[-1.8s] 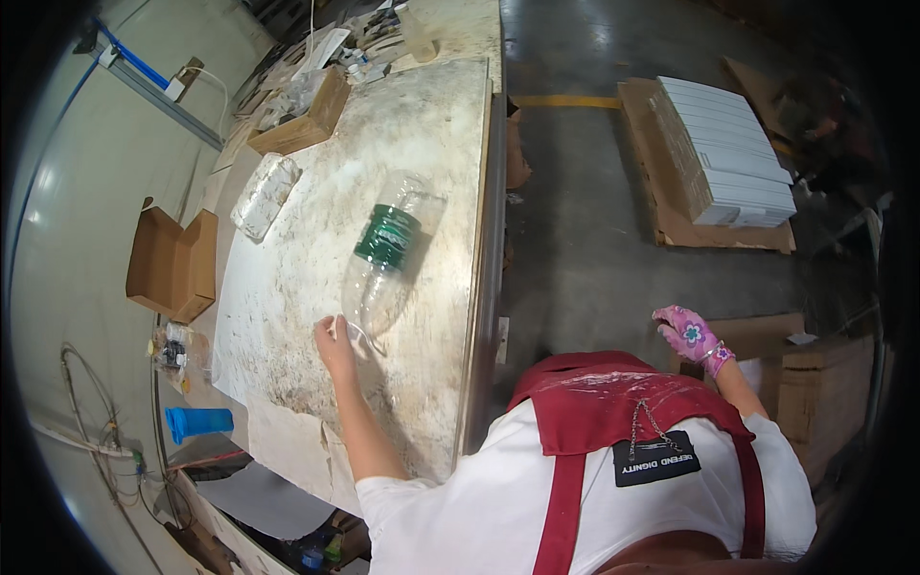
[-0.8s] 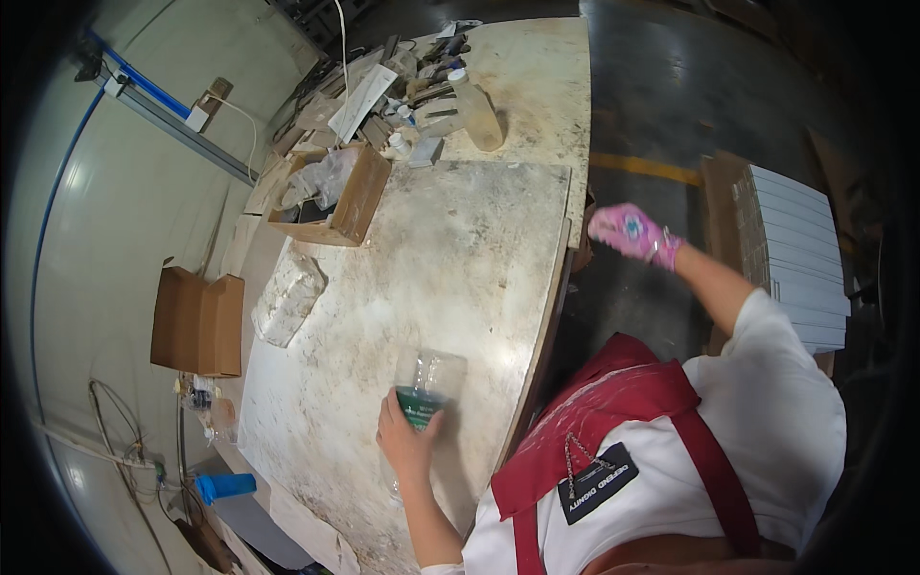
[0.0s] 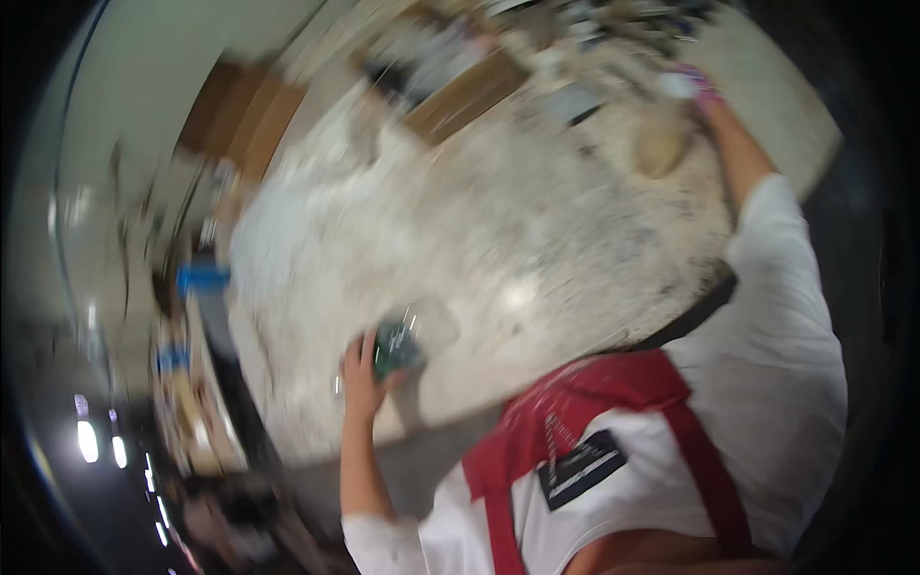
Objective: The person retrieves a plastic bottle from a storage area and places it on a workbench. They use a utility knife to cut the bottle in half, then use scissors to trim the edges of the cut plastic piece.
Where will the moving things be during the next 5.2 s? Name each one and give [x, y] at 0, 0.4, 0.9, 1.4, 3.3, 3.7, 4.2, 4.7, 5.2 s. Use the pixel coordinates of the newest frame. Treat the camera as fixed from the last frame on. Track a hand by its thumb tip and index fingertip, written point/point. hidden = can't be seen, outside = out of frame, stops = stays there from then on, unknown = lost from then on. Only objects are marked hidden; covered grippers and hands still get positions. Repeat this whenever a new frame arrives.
clear plastic bottle with green label: [391, 349] [385, 377] [387, 377] [385, 379] [389, 371] [391, 369] [392, 367] [390, 357] [376, 353]
metal utility knife blade: hidden hidden [575, 284] [396, 339] hidden hidden hidden hidden hidden
left hand: [402, 412]/[368, 377] [410, 393]/[369, 358] [415, 395]/[369, 363] [412, 389]/[356, 359] [416, 383]/[378, 349] [418, 379]/[379, 347] [417, 374]/[377, 341] [413, 369]/[375, 330] [397, 371]/[364, 333]
right hand: [617, 91]/[616, 83] [652, 50]/[647, 45] [598, 289]/[591, 285] [402, 335]/[401, 336] [406, 386]/[409, 377] [418, 372]/[421, 365] [425, 374]/[429, 370] [447, 367]/[451, 363] [419, 361]/[426, 355]

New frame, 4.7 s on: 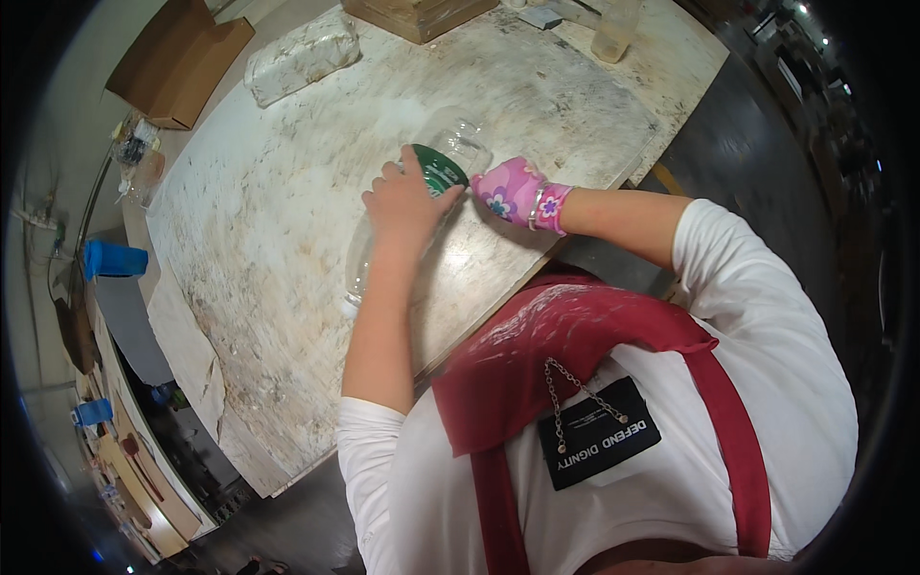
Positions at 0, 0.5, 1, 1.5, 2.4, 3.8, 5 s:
clear plastic bottle with green label: [424, 184] [408, 178] [404, 176] [381, 166] [376, 163] [366, 184] [420, 229]
left hand: [459, 192]/[405, 153] [431, 206]/[399, 145] [421, 191]/[377, 141] [400, 197]/[378, 135] [384, 175]/[353, 131] [372, 181]/[337, 151] [317, 194]/[274, 171]
right hand: [492, 195]/[493, 193] [473, 174]/[477, 170] [471, 177]/[470, 174] [444, 161]/[449, 155] [443, 159]/[443, 159] [429, 150]/[430, 146] [431, 202]/[408, 160]

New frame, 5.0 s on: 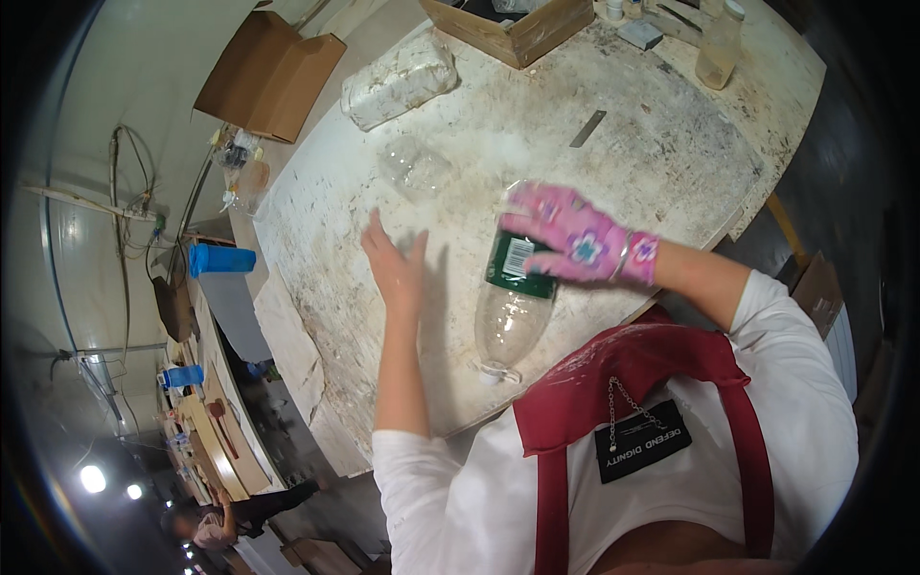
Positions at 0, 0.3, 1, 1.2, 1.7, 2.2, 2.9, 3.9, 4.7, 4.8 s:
clear plastic bottle base: [414, 167] [413, 163] [471, 176] stops
metal utility knife blade: [588, 128] [588, 128] [585, 130] [586, 134] [596, 125] [529, 142] [449, 168] [446, 162] [453, 160] [445, 153]
left hand: [423, 234]/[380, 210] [388, 172]/[384, 152] [417, 190]/[414, 183] [404, 201]/[403, 194] [571, 147]/[565, 146] [600, 138]/[599, 136] [428, 168]/[425, 170] [426, 164]/[424, 167] [435, 158]/[433, 160] [420, 155]/[419, 156]
right hand: [530, 261]/[510, 216] [534, 258]/[513, 223] [612, 131]/[606, 123] [612, 134]/[606, 127] [629, 117]/[626, 96] [651, 139]/[644, 121] stops

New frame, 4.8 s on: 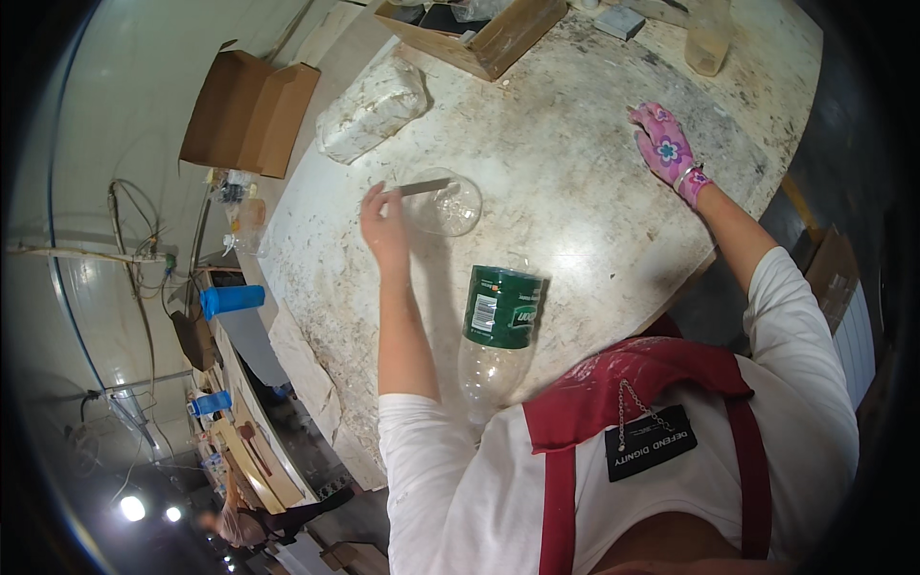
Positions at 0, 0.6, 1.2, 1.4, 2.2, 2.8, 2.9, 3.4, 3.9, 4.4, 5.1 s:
clear plastic bottle with green label: [500, 325] [500, 325] [500, 325] [498, 317] [791, 271] [803, 244] [796, 240] [795, 251] [787, 265] [778, 235] hidden
metal utility knife blade: [423, 187] [400, 200] [408, 196] stops
left hand: [396, 194]/[396, 194] [373, 217]/[374, 221] [470, 377]/[432, 336] [508, 390]/[453, 353] [746, 326]/[739, 274] [811, 248]/[793, 228] [800, 245]/[786, 229] [800, 216]/[788, 215] [773, 233]/[765, 232] [758, 235]/[741, 241] [690, 320]/[678, 323]
right hand: [642, 135]/[634, 116] [641, 136]/[633, 117] [613, 167]/[604, 145] [548, 265]/[537, 225] [797, 285]/[794, 260] [810, 245]/[806, 234] [804, 240]/[800, 231] [807, 256]/[802, 240] [802, 263]/[798, 244] [786, 266]/[775, 275] [722, 185]/[716, 171]

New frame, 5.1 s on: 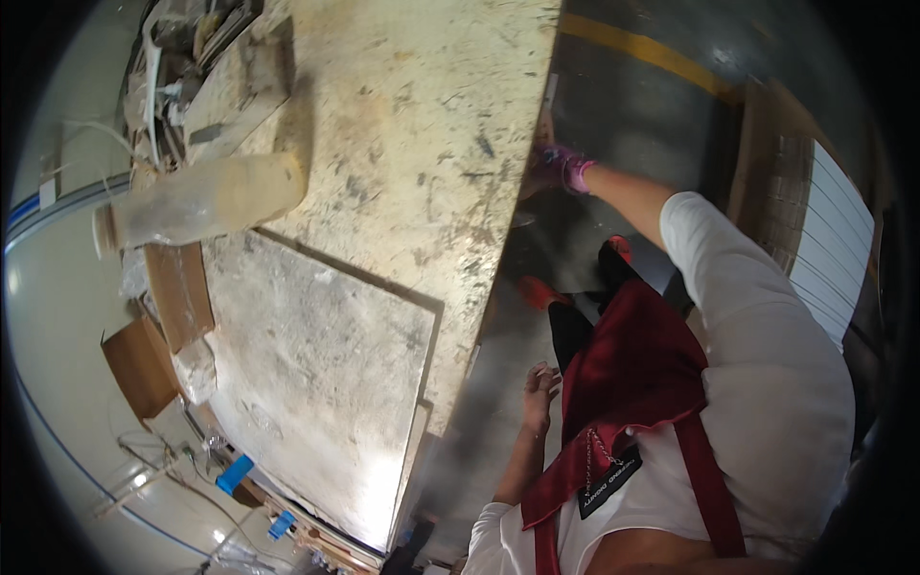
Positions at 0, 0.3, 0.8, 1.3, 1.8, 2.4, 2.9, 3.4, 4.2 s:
clear plastic bottle base: [266, 422] [266, 422] [266, 422] [268, 422] [319, 389] [658, 291] [626, 284] [575, 273] [304, 422]
left hand: [546, 371]/[543, 365] [553, 278]/[544, 270] [576, 386]/[576, 380] [266, 462]/[263, 457] [314, 461]/[310, 463] [400, 415]/[386, 400] [412, 407]/[395, 389] [404, 405]/[374, 384] [277, 473]/[244, 447]
right hand: [527, 182]/[512, 165] [517, 169]/[512, 152] [655, 286]/[644, 283] [664, 189]/[657, 179] [395, 474]/[348, 458] [656, 320]/[677, 295] [570, 190]/[571, 176] [605, 292]/[604, 283] [255, 473]/[234, 447]

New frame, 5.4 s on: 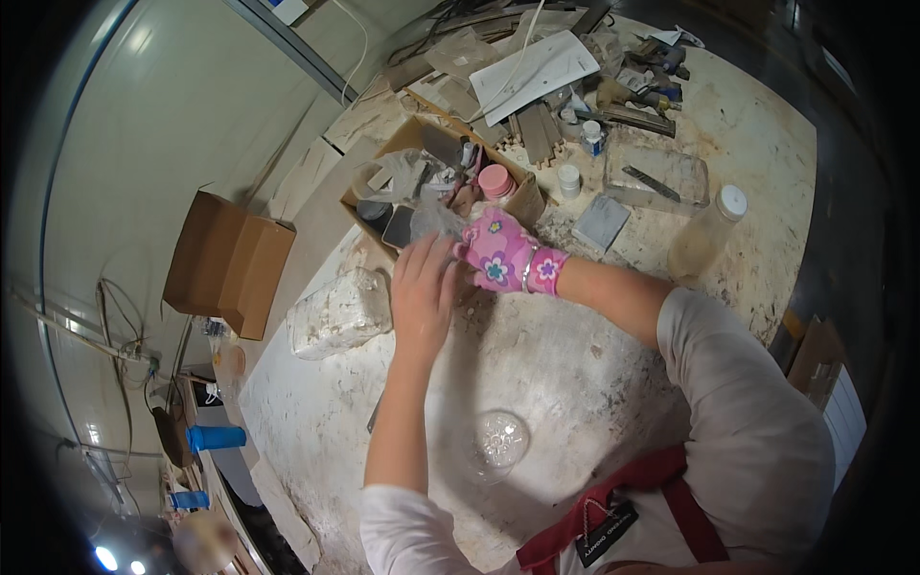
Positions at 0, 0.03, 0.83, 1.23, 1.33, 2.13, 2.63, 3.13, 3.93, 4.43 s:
scissors with orange and yellow handles: hidden hidden hidden hidden [471, 247] [437, 234] [448, 174] [553, 345] [508, 383] [458, 425]
smartphone in tan case: [400, 226] [400, 226] [400, 226] [412, 257] [419, 272] [468, 304] [429, 257] stops
brown work glove: hidden hidden hidden hidden hidden [428, 207] [504, 156] [559, 328] [584, 385] [441, 237]
crumpled clear plastic bag: [437, 220] [438, 220] [466, 273] [453, 283] stops
left hand: [447, 283]/[441, 262] [451, 267]/[444, 250] [464, 279]/[450, 279] [412, 264]/[396, 246] [409, 282]/[395, 262] [461, 345]/[465, 330] [391, 252]/[384, 239] [542, 355]/[540, 355] [503, 385]/[511, 398] [460, 436]/[475, 439]
right hand: [475, 278]/[467, 245] [474, 280]/[466, 249] [459, 251]/[448, 246] [444, 225]/[437, 215] [440, 227]/[435, 218] [397, 192]/[401, 178] [477, 50]/[479, 47] [546, 291]/[528, 260] [571, 358]/[559, 359] [498, 279]/[471, 231]

